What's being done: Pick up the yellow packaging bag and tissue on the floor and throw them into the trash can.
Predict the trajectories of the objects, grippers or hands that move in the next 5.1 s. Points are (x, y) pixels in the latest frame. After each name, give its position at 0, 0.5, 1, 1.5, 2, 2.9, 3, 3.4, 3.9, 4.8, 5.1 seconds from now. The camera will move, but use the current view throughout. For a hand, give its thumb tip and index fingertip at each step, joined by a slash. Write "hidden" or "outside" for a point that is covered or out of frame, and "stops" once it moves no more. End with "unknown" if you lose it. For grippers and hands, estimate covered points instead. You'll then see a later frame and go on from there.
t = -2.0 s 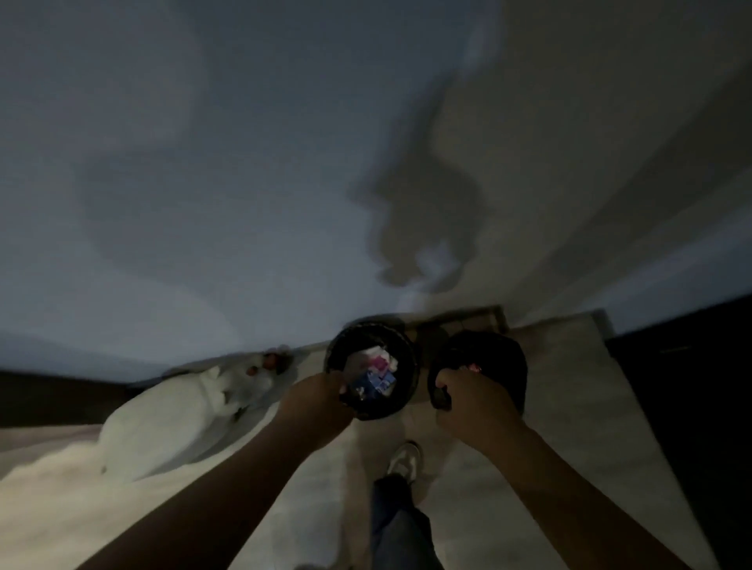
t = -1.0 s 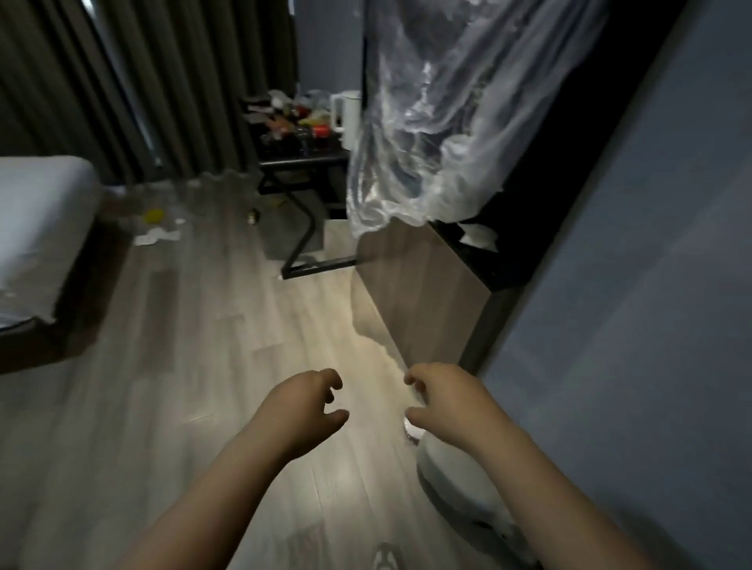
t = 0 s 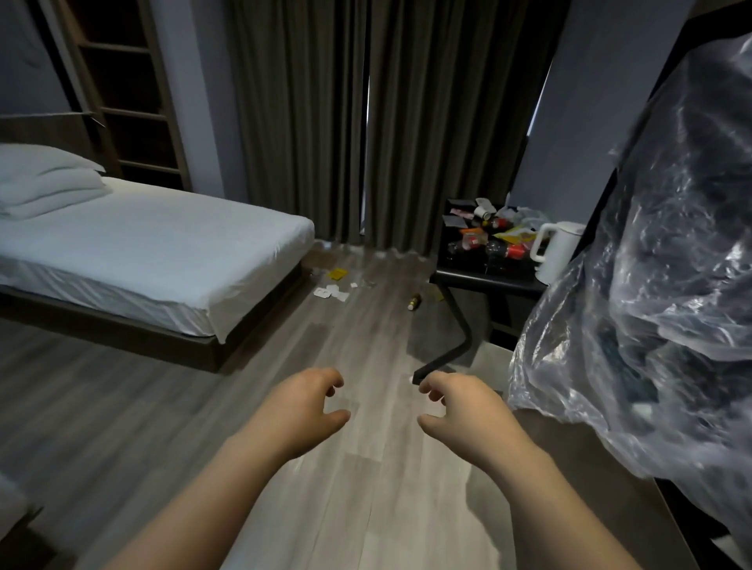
left hand: (354, 407)/(347, 376) (330, 298)/(328, 285) (350, 249)/(348, 242) (351, 228)/(348, 225) (331, 206)/(330, 204) (343, 192)/(341, 192) (344, 193)/(341, 192) (338, 191)/(337, 192) (339, 194)/(338, 196) (343, 243)/(342, 244) (340, 270)/(338, 270)
right hand: (420, 407)/(416, 377) (372, 301)/(373, 290) (386, 248)/(385, 243) (379, 229)/(378, 226) (356, 210)/(356, 209) (366, 194)/(365, 195) (365, 195)/(366, 195) (360, 194)/(361, 195) (360, 196)/(361, 198) (359, 239)/(362, 239) (352, 267)/(354, 266)

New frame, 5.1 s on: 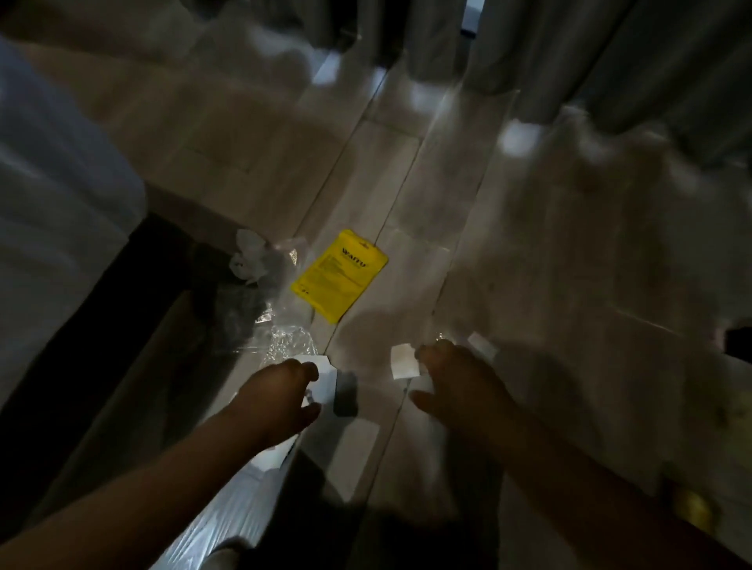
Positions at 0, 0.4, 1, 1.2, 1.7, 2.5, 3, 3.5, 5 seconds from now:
yellow packaging bag with clear plastic: (340, 276) (340, 276) (340, 276) (340, 276) (345, 278) (344, 287) (306, 315) (293, 326) (293, 335)
white tissue and paper with clear wrapper: (341, 437) (341, 437) (341, 437) (341, 437) (341, 437) (341, 437) (341, 437) (341, 437) (327, 422)
left hand: (324, 399)/(322, 370) (302, 353)/(298, 339) (291, 311)/(255, 265) (308, 299)/(262, 250) (321, 298)/(285, 261) (319, 288)/(314, 283) (280, 316)/(275, 314) (272, 333)/(260, 327) (274, 340)/(262, 340)
right hand: (404, 390)/(411, 351) (374, 359)/(375, 331) (366, 346)/(368, 314) (373, 335)/(377, 306) (391, 343)/(397, 319) (420, 369)/(451, 321) (353, 384)/(392, 322) (340, 383)/(377, 331) (310, 424)/(358, 355)

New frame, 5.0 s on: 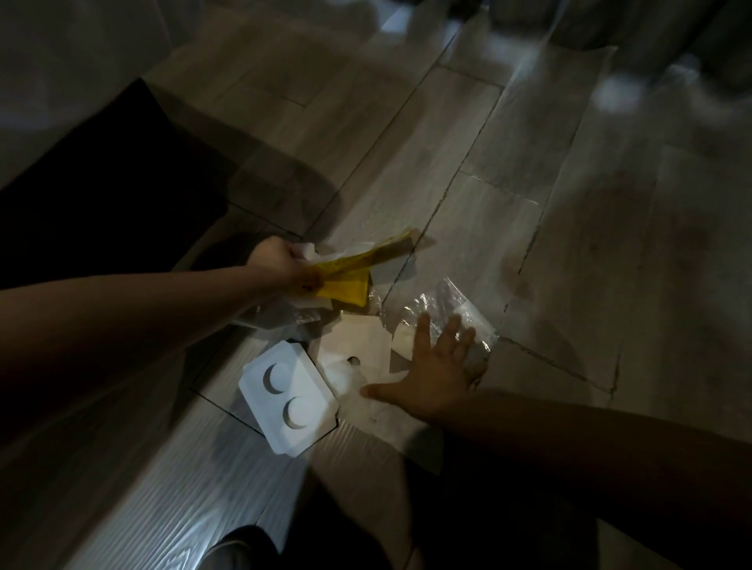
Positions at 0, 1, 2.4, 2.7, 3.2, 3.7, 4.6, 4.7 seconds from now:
white tissue and paper with clear wrapper: (382, 390) (411, 344) outside hidden hidden hidden hidden hidden
right hand: (362, 387)/(427, 309) (411, 333)/(426, 316) unknown

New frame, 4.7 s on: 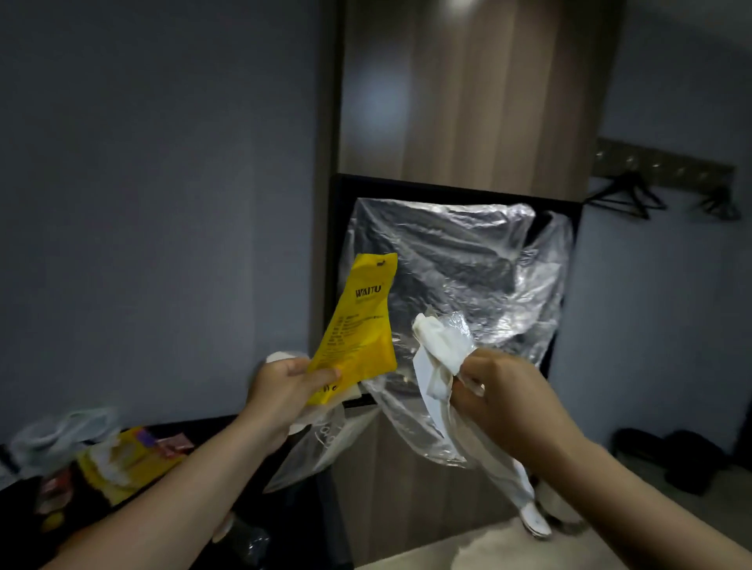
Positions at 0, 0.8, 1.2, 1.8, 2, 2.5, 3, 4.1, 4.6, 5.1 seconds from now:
yellow packaging bag with clear plastic: (357, 333) (567, 375) outside hidden outside outside outside outside outside outside
white tissue and paper with clear wrapper: (447, 388) (688, 511) hidden hidden hidden outside outside outside outside outside
left hand: (338, 371)/(332, 369) (539, 416)/(536, 413) outside unknown
right hand: (453, 380)/(487, 401) (685, 500)/(713, 549) unknown

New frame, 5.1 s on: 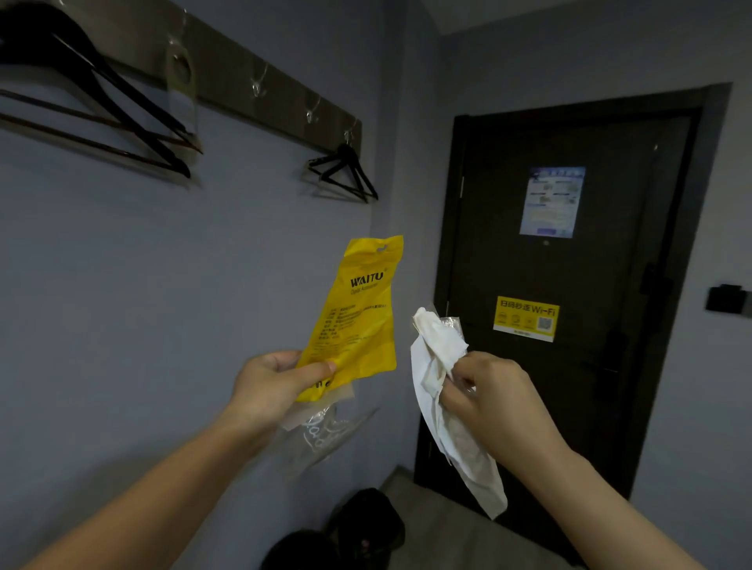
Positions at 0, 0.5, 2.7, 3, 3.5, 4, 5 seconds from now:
yellow packaging bag with clear plastic: (355, 320) (309, 296) (311, 512) (313, 509) (303, 503) stops
white tissue and paper with clear wrapper: (442, 394) (360, 343) (350, 561) (341, 560) outside outside outside
left hand: (334, 366)/(333, 366) (293, 321)/(292, 322) (301, 565)/outside (300, 551)/(292, 558) outside outside (290, 493)/(285, 493)
right hand: (439, 378)/(473, 405) (352, 325)/(370, 337) (341, 523)/(347, 529) (338, 528)/(342, 529) (310, 536)/(315, 544) (305, 552)/(306, 554) (318, 465)/(315, 464)

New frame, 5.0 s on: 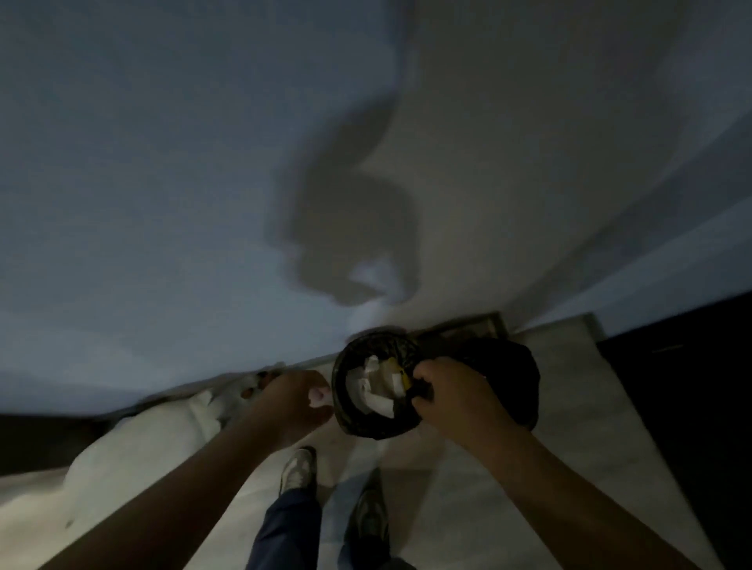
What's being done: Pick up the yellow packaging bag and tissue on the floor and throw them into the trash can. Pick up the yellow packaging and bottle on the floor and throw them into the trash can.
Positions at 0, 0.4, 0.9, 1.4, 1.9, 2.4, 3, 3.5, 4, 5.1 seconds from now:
left hand: (330, 408)/(330, 390) (205, 503)/(194, 461) unknown
right hand: (410, 392)/(413, 375) (311, 441)/(289, 381) unknown

